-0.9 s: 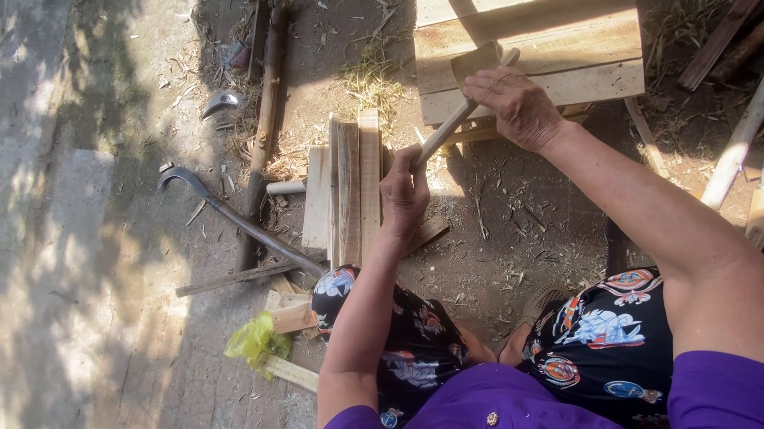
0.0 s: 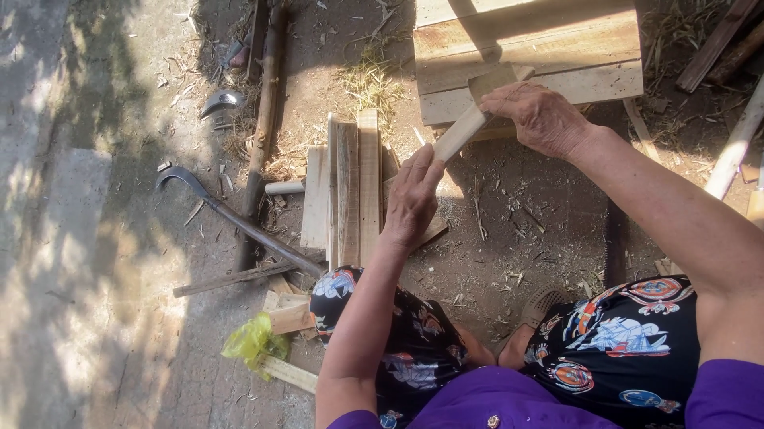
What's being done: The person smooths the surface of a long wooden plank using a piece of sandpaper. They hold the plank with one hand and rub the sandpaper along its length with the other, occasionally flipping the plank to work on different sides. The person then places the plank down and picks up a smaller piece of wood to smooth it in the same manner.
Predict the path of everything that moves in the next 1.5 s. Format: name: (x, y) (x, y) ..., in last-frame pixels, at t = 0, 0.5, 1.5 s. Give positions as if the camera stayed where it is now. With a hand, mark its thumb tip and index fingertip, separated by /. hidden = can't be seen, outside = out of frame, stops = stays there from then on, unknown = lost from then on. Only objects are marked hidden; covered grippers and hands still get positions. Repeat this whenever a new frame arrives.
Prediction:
right hand: (516, 108)/(488, 107) (501, 96)/(484, 105) (470, 105)/(477, 120)

